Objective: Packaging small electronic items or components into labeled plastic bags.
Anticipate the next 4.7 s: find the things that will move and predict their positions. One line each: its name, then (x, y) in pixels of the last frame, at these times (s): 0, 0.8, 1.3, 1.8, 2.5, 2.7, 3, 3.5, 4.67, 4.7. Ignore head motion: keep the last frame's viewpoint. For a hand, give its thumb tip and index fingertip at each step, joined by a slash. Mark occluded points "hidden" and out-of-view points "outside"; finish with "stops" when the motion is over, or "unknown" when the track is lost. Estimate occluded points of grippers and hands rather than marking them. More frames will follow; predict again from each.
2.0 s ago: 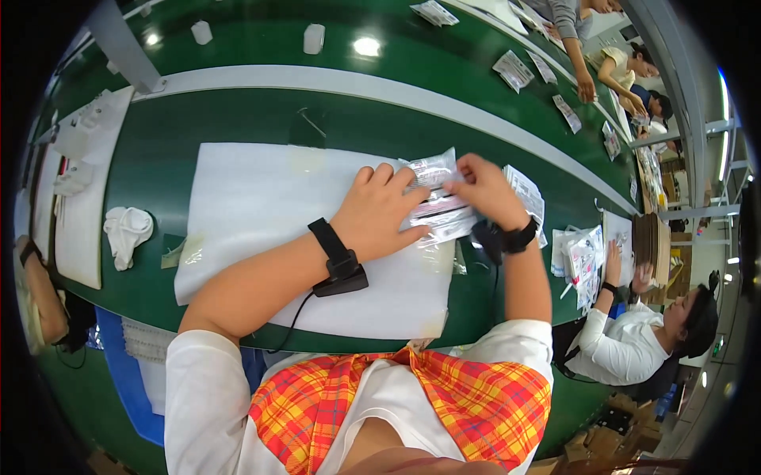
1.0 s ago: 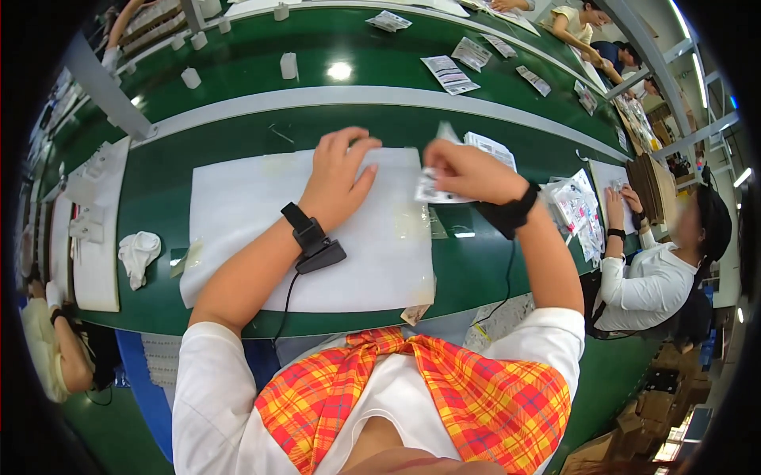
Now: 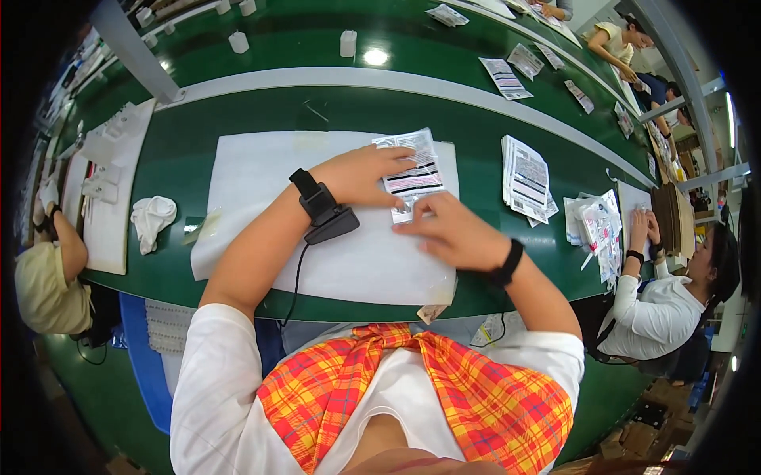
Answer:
printed plastic bag: (411, 176) hidden hidden (400, 159) (448, 163) (436, 146) (433, 149) (430, 151) (427, 157) (426, 157)
small white boxy component: (239, 43) (239, 43) (253, 41) (419, 202) (414, 191) (413, 188) (411, 183) hidden hidden hidden
left hand: (400, 192)/(408, 162) (433, 182)/(442, 167) (440, 184)/(448, 169) (413, 174)/(422, 156) (420, 177)/(433, 142) (407, 160)/(411, 139) (416, 153)/(417, 155) (402, 158)/(406, 159) (392, 181)/(413, 171) (392, 180)/(412, 172)
right hand: (422, 248)/(404, 230) (259, 50)/(272, 38) (260, 38)/(255, 30) (432, 207)/(444, 163) (463, 159)/(460, 156) (474, 155)/(462, 153) (443, 162)/(434, 172) (458, 164)/(448, 158) (410, 195)/(410, 192) (410, 194)/(410, 191)

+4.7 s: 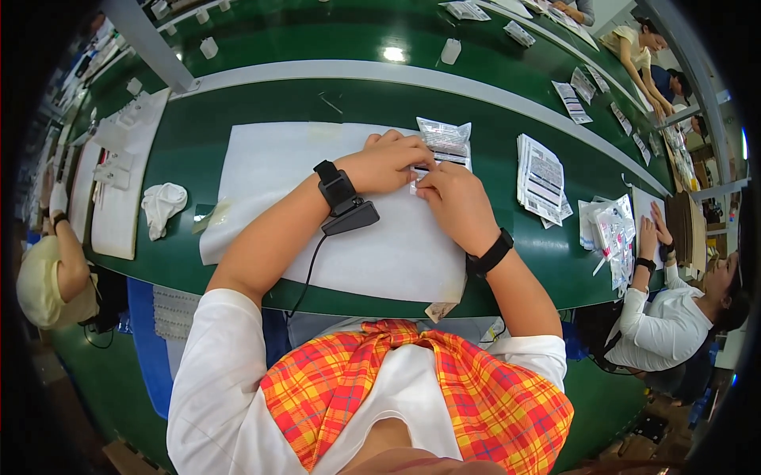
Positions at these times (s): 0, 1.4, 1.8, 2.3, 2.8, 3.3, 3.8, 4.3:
printed plastic bag: (442, 152) (443, 158) (470, 80) (493, 46) stops
printed plastic bag: (542, 177) (542, 177) (542, 178) (541, 179) (432, 165) (420, 171) (427, 168) hidden
small white boxy component: (209, 47) (209, 47) (209, 47) (209, 47) (209, 47) (209, 47) (209, 47) (255, 37)
left hand: (408, 175)/(428, 167) (423, 196)/(424, 161) (431, 174)/(428, 140) (419, 168)/(419, 143) (412, 145)/(436, 131) (405, 162)/(426, 153) (429, 187)/(433, 165) (455, 186)/(455, 172)
right hand: (425, 190)/(425, 186) (462, 170)/(473, 156) (475, 67)/(476, 72) (544, 199)/(549, 189) (434, 181)/(425, 169) (432, 230)/(419, 215) (463, 233)/(440, 201) (267, 51)/(279, 26)

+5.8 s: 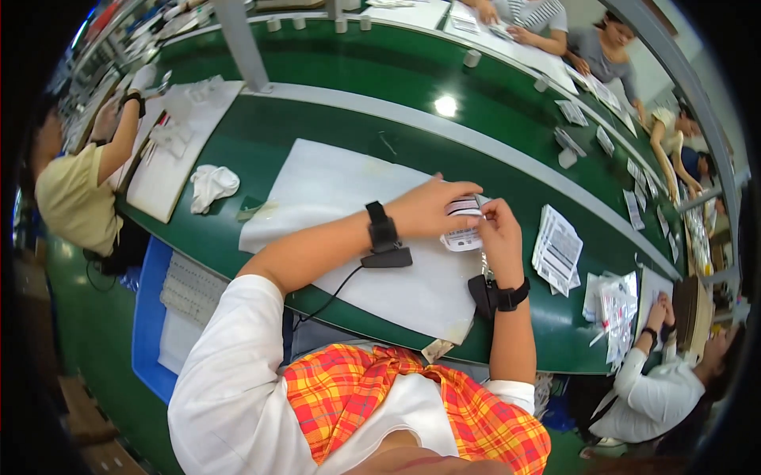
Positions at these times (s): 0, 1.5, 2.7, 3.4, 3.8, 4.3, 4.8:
printed plastic bag: (464, 221) (475, 221) (477, 226) (507, 170) (507, 115) stops
left hand: (464, 230)/(476, 193) (448, 237)/(463, 230) (452, 234)/(454, 219) (450, 224)/(442, 215) (444, 223)/(436, 217) (439, 218)/(434, 210) (438, 215)/(432, 208)
right hand: (473, 224)/(480, 214) (459, 253)/(456, 248) (496, 239)/(507, 231) (510, 157)/(511, 150) (516, 208)/(512, 189) (482, 467)/(498, 445) (349, 388)/(336, 358)

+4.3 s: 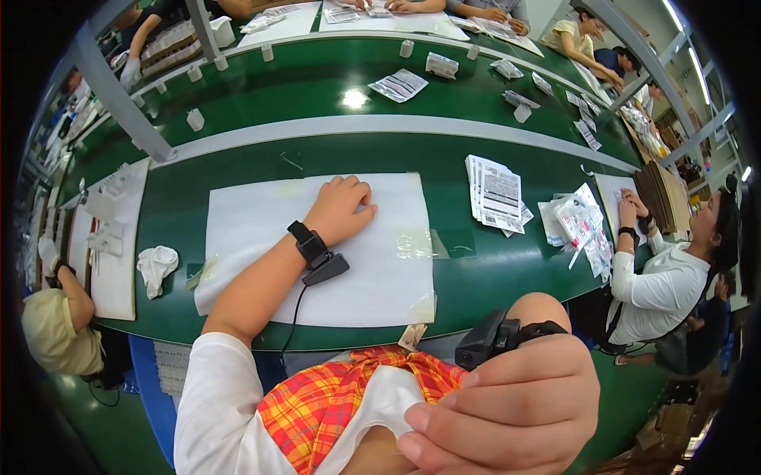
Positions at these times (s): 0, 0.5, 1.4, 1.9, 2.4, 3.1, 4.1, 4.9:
printed plastic bag: (498, 194) (498, 194) (498, 194) (495, 192) (408, 195) (383, 207) (382, 207) (388, 211)
printed plastic bag: hidden hidden hidden hidden (486, 179) (430, 189) (492, 165) (494, 198)
left hand: (370, 210)/(362, 204) (368, 208)/(360, 204) (371, 211)/(364, 209) (373, 208)/(367, 204) (362, 180)/(370, 175) (378, 221)/(388, 192) (376, 217)/(396, 194) (394, 232)/(404, 205)
right hand: (458, 453)/(456, 432) (319, 408)/(293, 385) (473, 466)/(460, 457) (494, 211)/(499, 201) (410, 220)/(405, 203) (402, 263)/(386, 246) (509, 184)/(516, 156) (431, 223)/(416, 206)

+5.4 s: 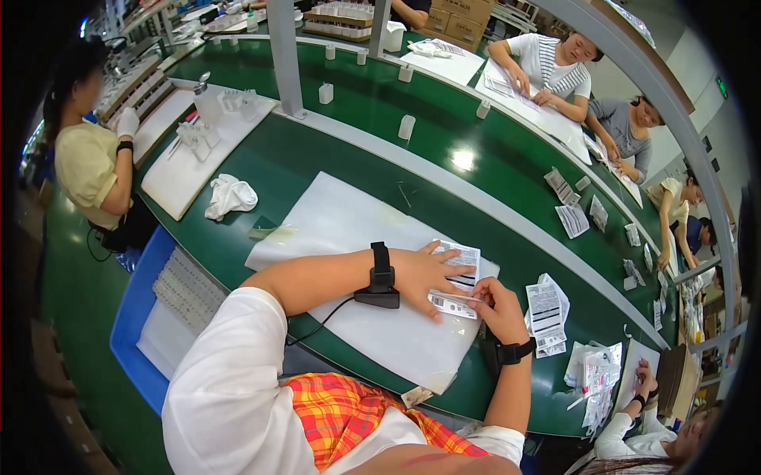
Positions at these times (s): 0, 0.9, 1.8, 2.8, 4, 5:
printed plastic bag: (455, 279) (453, 278) hidden (453, 270) (471, 259) (465, 280)
small white boxy component: (407, 127) (407, 127) (440, 130) (459, 308) hidden hidden
left hand: (441, 316)/(465, 295) (432, 305)/(457, 295) (458, 298)/(473, 287) (454, 280)/(467, 266) (464, 261)/(466, 254) (443, 290)/(460, 283)
right hand: (470, 306)/(476, 293) (454, 332)/(456, 311) (435, 137)/(451, 127) (455, 314)/(470, 288) (480, 282)/(477, 283) (451, 309)/(453, 303)

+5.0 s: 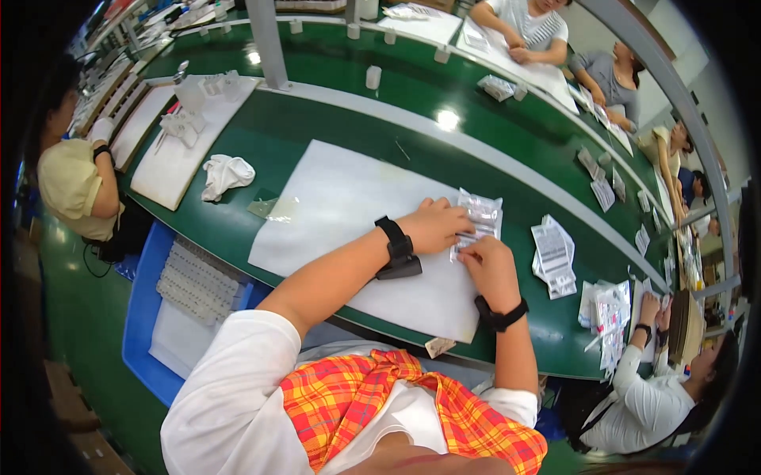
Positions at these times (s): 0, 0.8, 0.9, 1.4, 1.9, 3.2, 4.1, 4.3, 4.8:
printed plastic bag: (477, 224) (490, 228) (491, 228) (491, 224) (492, 208) (553, 150) stops
printed plastic bag: (553, 259) (553, 259) (553, 259) (553, 259) (553, 259) (558, 255) (465, 235) stops
left hand: (453, 239)/(469, 231) (455, 251)/(462, 235) (455, 248)/(462, 234) (457, 246)/(463, 231) (458, 226)/(453, 222) (451, 208)/(451, 205) (451, 232)/(464, 221) (440, 252)/(460, 223) (465, 244)/(473, 227)
right hand: (465, 257)/(466, 250) (548, 435)/(556, 434) (553, 428)/(561, 426) (490, 233)/(505, 226) (500, 201)/(503, 194) (549, 263)/(553, 259) (452, 280)/(445, 266) (460, 319)/(446, 293) (479, 326)/(460, 289)

